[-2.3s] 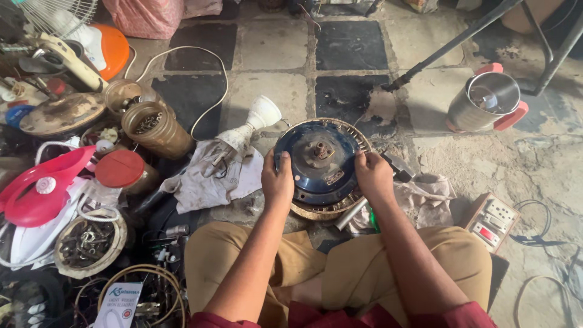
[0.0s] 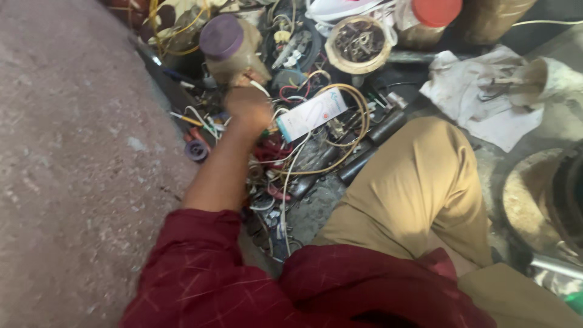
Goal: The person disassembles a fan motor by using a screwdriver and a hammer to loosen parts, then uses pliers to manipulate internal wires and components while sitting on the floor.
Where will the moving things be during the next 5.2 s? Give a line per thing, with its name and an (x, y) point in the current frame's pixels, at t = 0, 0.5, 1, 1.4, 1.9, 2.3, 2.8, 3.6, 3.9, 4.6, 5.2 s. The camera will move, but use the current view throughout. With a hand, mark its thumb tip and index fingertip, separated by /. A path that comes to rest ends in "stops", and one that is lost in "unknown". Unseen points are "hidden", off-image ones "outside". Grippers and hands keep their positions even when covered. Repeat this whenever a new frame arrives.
blue round motor cover: (572, 196) (572, 196) (572, 196) (572, 196) (572, 196) outside outside outside outside outside outside
red-handled pliers: hidden hidden (290, 154) (363, 178) outside hidden hidden hidden hidden hidden hidden
left hand: (265, 118)/(261, 114) (329, 191)/(329, 187) (304, 184)/(308, 176) (415, 155)/(417, 149) outside outside outside outside outside outside outside

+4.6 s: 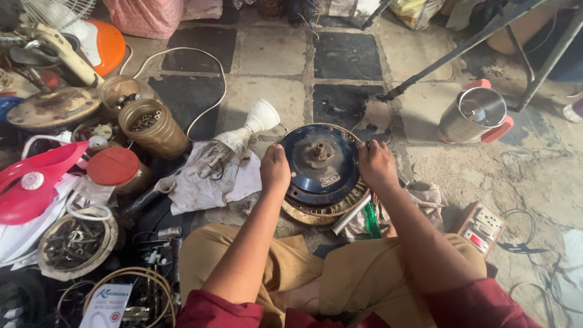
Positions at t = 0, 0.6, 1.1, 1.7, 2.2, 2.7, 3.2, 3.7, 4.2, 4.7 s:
blue round motor cover: (319, 163) (320, 164) (321, 161) (323, 166) (320, 164) (315, 165) (310, 166) (310, 166) (308, 168) (308, 172)
red-handled pliers: hidden hidden hidden (370, 173) (375, 173) (380, 172) (356, 224) (397, 205) (332, 192) (324, 191)
left hand: (280, 143)/(283, 141) (280, 144)/(282, 139) (281, 139)/(284, 142) (285, 143)/(288, 143) (282, 143)/(282, 144) (284, 154)/(276, 146) (343, 224)/(331, 206) (329, 169)/(307, 159) (309, 167)/(303, 169) (309, 169)/(302, 171)
right hand: (363, 146)/(368, 149) (363, 148)/(368, 150) (358, 150)/(364, 153) (354, 123)/(360, 131) (342, 128)/(346, 130) (380, 121)/(375, 132) (375, 219)/(344, 207) (385, 216)/(385, 200) (347, 197)/(357, 151) (342, 203)/(351, 177)

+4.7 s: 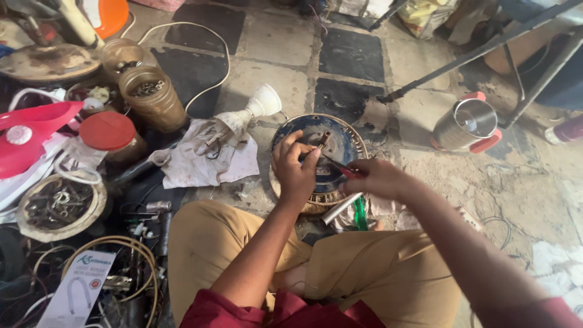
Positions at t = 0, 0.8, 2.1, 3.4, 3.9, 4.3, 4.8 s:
blue round motor cover: (318, 155) (318, 150) (328, 152) hidden (409, 156) (389, 151) (389, 141)
red-handled pliers: (344, 169) (351, 157) (318, 222) (316, 229) stops
fan motor body with copper-wound stator: hidden hidden hidden (346, 151) (346, 151) (333, 149) (329, 154)
left hand: (319, 152)/(311, 154) (320, 156)/(314, 157) (332, 145)/(329, 133) (327, 12)/(335, 8) (292, 160)/(285, 145) (293, 146)/(283, 141) (296, 147)/(287, 147)
right hand: (348, 188)/(356, 166) (352, 154)/(353, 166) (320, 231)/(322, 217) unknown

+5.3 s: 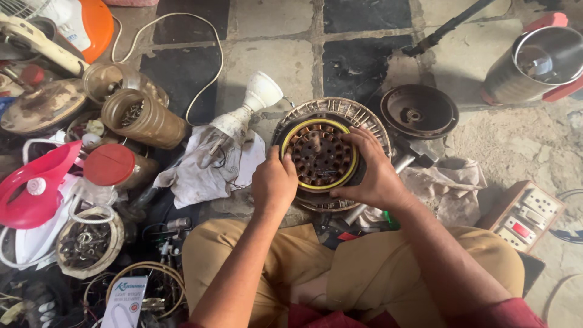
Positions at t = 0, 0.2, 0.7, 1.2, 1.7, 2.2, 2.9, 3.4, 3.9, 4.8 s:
yellow-rimmed rotor ring: (320, 154) (319, 157) (316, 155) (409, 87) (425, 111) (414, 105) (423, 108) stops
fan motor body with copper-wound stator: (319, 158) (318, 159) (314, 160) (317, 167) (323, 154) (322, 153) (303, 162) (309, 164) (362, 155) (410, 171)
left hand: (287, 155)/(278, 148) (289, 156)/(279, 150) (281, 160)/(274, 150) (298, 126)/(284, 92) (322, 188)/(293, 142) (324, 186)/(282, 145) (326, 203)/(272, 154) (269, 148)/(269, 154) (314, 156)/(300, 149) (350, 172)/(333, 162)
right hand: (335, 190)/(348, 134) (345, 152)/(352, 130) (338, 131)/(349, 124) (439, 90)/(447, 83) (443, 121)/(442, 127) (431, 101)/(436, 91) (313, 141)/(327, 137) (356, 153)/(359, 152) (388, 131)/(372, 126) (406, 136)/(389, 132)

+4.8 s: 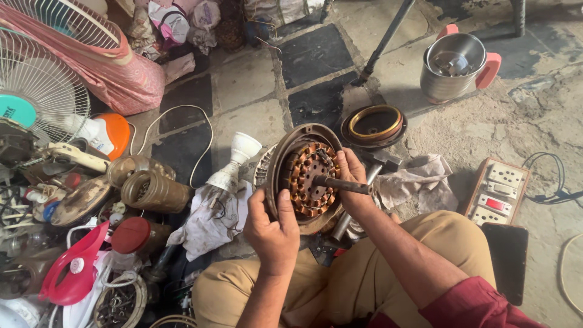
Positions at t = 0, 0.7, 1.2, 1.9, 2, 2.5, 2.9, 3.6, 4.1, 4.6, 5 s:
red-handled pliers: (332, 250) (332, 250) (332, 250) (332, 250) (332, 250) (332, 250) (332, 250) hidden hidden (316, 247) (320, 247)
fan motor body with copper-wound stator: (309, 179) (284, 193) (274, 182) (274, 183) (275, 185) stops
left hand: (284, 191)/(271, 187) (253, 195)/(251, 196) (283, 204)/(257, 183) (280, 206)/(256, 185) (284, 214)/(269, 194) (286, 223)/(271, 203) (278, 210)/(251, 192) (258, 228)/(241, 215) (255, 229)/(244, 218) (259, 234)/(251, 224) (301, 260)/(299, 243)
right hand: (341, 152)/(329, 152) (316, 177)/(321, 169) (318, 182)/(306, 164) (317, 186)/(302, 171) (316, 186)/(302, 177) (316, 190)/(304, 182) (342, 158)/(333, 154) (317, 247)/(306, 231) (318, 255)/(313, 240) (307, 258)/(305, 243) (315, 253)/(318, 243)

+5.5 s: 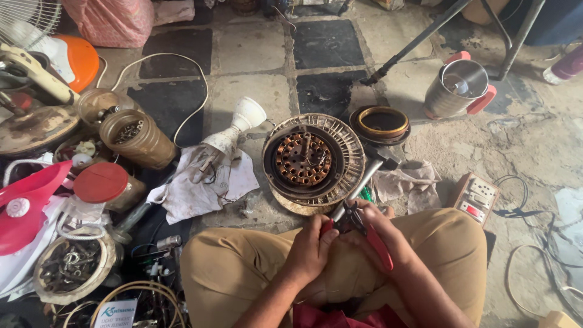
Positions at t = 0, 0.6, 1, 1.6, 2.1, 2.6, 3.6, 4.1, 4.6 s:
red-handled pliers: (358, 225) (380, 196) (347, 164) (335, 158) (335, 157) (362, 168) (369, 194) (389, 184) (389, 184)
fan motor body with copper-wound stator: (303, 160) (303, 160) (304, 154) (302, 153) (300, 150) (297, 154) (312, 145) (306, 147) (300, 151)
left hand: (335, 230)/(330, 224) (354, 217)/(349, 197) (321, 164)/(314, 151) (321, 160)/(315, 153) (319, 158)/(316, 150) (316, 155)/(311, 155) (324, 152)/(318, 151) (298, 157)/(294, 150) (294, 165)/(302, 151)
right hand: (366, 216)/(353, 211) (362, 213)/(356, 197) (352, 179)/(357, 142) (344, 170)/(344, 140) (344, 168)/(352, 153) (358, 184)/(376, 161) (352, 201)/(371, 185) (342, 164)/(335, 148) (311, 167)/(314, 156)

